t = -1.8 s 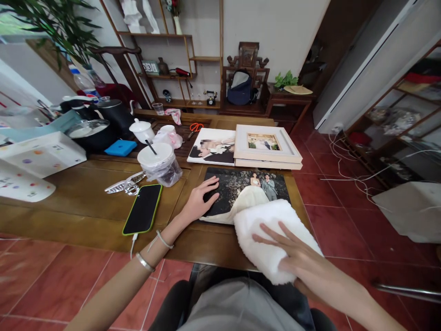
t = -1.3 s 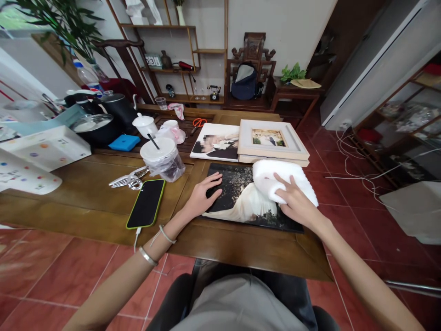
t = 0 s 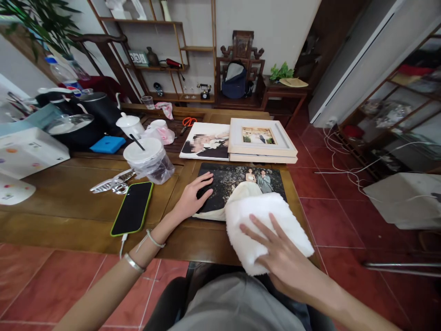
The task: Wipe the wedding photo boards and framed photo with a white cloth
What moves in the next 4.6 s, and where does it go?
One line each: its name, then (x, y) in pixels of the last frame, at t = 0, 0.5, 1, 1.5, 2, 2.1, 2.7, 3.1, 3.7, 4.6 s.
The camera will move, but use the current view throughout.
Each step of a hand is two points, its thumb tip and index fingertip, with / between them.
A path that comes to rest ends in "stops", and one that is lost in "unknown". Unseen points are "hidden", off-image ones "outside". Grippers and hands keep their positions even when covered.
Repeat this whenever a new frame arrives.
fluffy white cloth: (265, 230) (265, 175) (257, 226) (260, 173) (256, 226) (255, 222) (253, 181) (249, 225) (246, 176) (244, 183)
right hand: (278, 266)/(257, 267) (265, 190)/(254, 187) (266, 260)/(245, 260) (259, 189)/(248, 186) (256, 254)/(239, 255) (259, 253)/(242, 252) (250, 202)/(236, 195) (250, 259)/(231, 251) (241, 194)/(229, 189) (234, 203)/(224, 197)

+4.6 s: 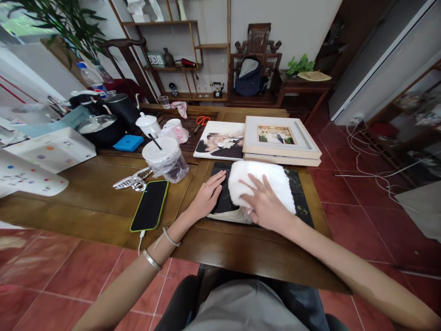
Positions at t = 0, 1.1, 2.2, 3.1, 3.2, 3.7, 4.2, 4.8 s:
fluffy white cloth: (260, 186) (247, 171) (248, 208) (292, 181) (292, 179) (296, 215) (289, 185) (287, 235)
right hand: (249, 207)/(238, 200) (247, 182)/(234, 174) (241, 236)/(228, 235) (303, 199)/(292, 200) (299, 196)/(286, 196) (312, 249)/(291, 249) (293, 203)/(282, 203) (305, 275)/(281, 271)

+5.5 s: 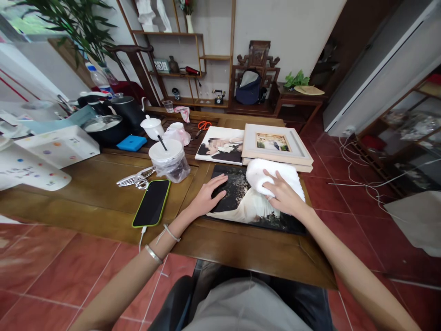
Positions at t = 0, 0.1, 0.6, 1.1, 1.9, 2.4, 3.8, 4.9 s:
fluffy white cloth: (274, 180) (275, 182) (268, 221) (265, 195) (260, 225) (262, 178) (257, 228) (260, 217)
right hand: (271, 195)/(262, 194) (271, 200)/(261, 198) (273, 255)/(254, 251) (270, 218)/(257, 215) (269, 257)/(248, 253) (258, 193)/(247, 189) (261, 264)/(242, 259) (266, 245)/(251, 245)

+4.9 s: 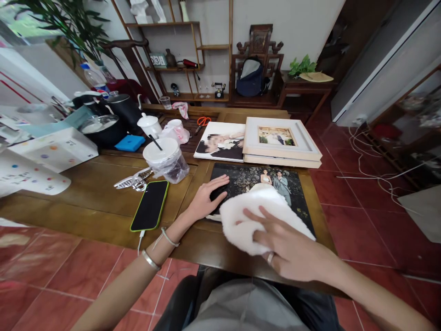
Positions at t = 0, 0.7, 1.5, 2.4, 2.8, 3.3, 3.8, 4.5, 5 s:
fluffy white cloth: (263, 220) (257, 176) (328, 172) (285, 233) (296, 179) (292, 221) (293, 191) (281, 236) (282, 178)
right hand: (270, 251)/(254, 250) (248, 188)/(244, 188) (326, 192)/(316, 178) (307, 271)/(279, 270) (302, 199)/(287, 194) (309, 255)/(280, 252) (300, 213)/(281, 208) (292, 270)/(267, 268) (287, 199)/(268, 194)

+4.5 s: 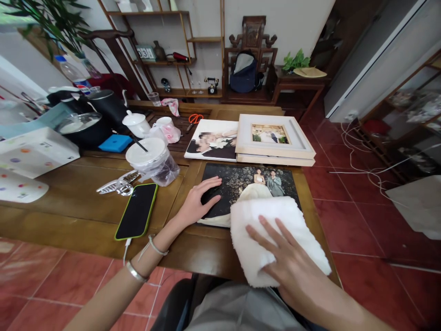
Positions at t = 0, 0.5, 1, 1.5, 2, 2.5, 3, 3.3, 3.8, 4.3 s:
fluffy white cloth: (274, 239) (276, 178) (274, 240) (267, 178) (268, 226) (261, 185) (259, 229) (258, 214) (255, 191) (251, 205)
left hand: (220, 196)/(225, 184) (220, 196)/(224, 184) (220, 196)/(225, 184) (220, 196)/(225, 184) (220, 196)/(225, 185) (220, 196)/(225, 183) (220, 196)/(225, 182) (216, 192)/(223, 179) (214, 188)/(222, 179) (214, 188)/(222, 179)
right hand: (285, 274)/(260, 273) (281, 200)/(261, 195) (277, 272)/(255, 269) (263, 196)/(252, 194) (271, 259)/(250, 253) (255, 203)/(242, 196) (255, 267)/(237, 259) (257, 245)/(241, 240) (244, 217)/(231, 208) (246, 235)/(234, 229)

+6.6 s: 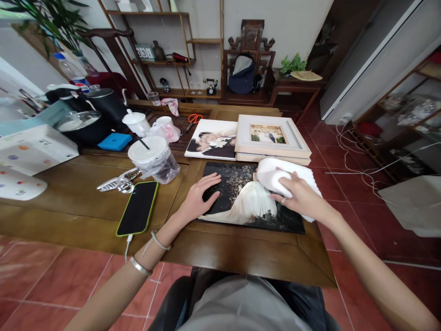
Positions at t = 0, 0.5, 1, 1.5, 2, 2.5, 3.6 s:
fluffy white cloth: (288, 182) (288, 233) (280, 185) (278, 179) (276, 192) (273, 225) (274, 178)
right hand: (276, 195)/(283, 196) (300, 266)/(279, 267) (284, 205)/(270, 205) (276, 199)/(262, 196) (278, 216)/(264, 214) (291, 268)/(268, 266) (271, 197)/(260, 196)

